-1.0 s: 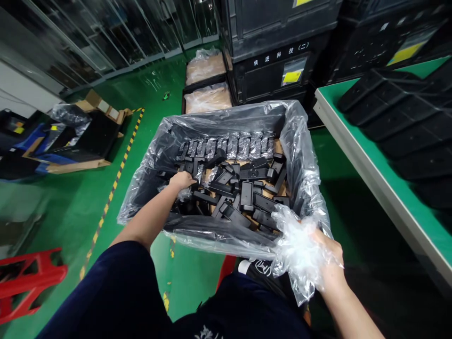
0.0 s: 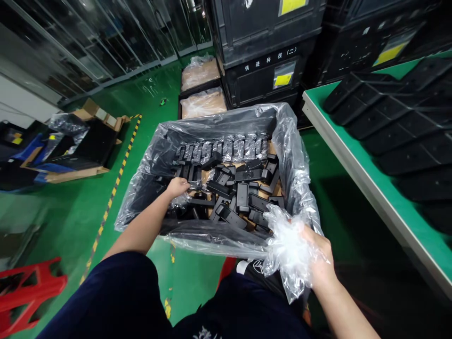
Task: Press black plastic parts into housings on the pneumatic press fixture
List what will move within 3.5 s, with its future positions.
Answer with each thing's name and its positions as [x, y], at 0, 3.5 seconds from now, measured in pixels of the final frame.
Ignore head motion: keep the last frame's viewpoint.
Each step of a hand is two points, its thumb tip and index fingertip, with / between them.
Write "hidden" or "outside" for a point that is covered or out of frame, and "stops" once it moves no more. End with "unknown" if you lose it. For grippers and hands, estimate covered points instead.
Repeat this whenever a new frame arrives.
bunch of clear plastic bags: [288, 250] outside
right hand: [294, 235]/[281, 229] outside

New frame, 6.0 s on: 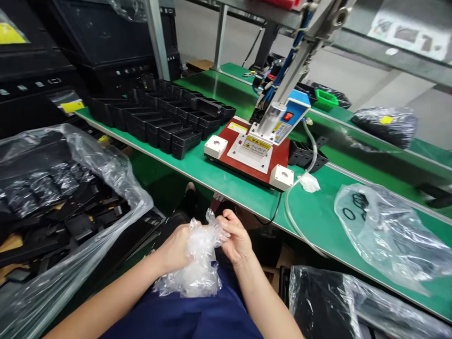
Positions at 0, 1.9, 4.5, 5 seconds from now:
bunch of clear plastic bags: [196, 259] [199, 260] [196, 238] [189, 235]
left hand: [201, 248]/[205, 248] [200, 249]/[211, 246] [200, 238]/[192, 232] [193, 228]/[191, 228]
right hand: [223, 223]/[227, 216] [199, 243]/[216, 247] [199, 235]/[209, 237] [191, 232]/[202, 234]

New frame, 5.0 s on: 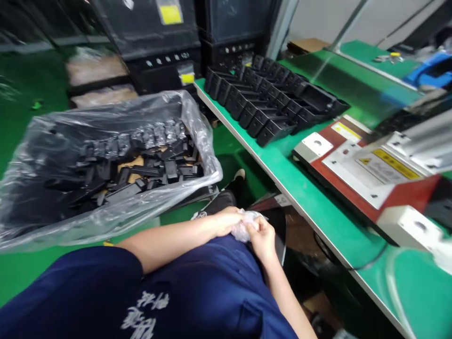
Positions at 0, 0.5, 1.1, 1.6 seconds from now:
bunch of clear plastic bags: [245, 226] [251, 231] [253, 228] [254, 202]
left hand: [253, 222]/[250, 221] [247, 233]/[244, 224] [250, 230]/[249, 224] [246, 209]/[245, 206]
right hand: [247, 224]/[257, 232] [255, 229]/[263, 236] [257, 231]/[266, 236] [245, 236]/[256, 247]

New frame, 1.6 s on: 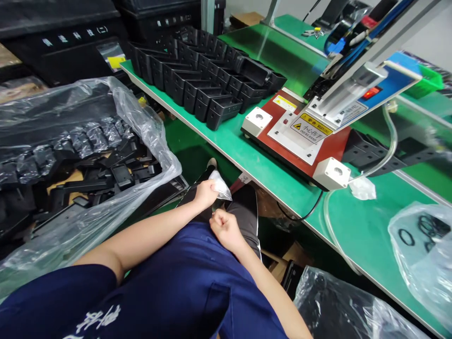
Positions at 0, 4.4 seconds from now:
left hand: [213, 194]/[210, 192] [118, 142]/[111, 125]

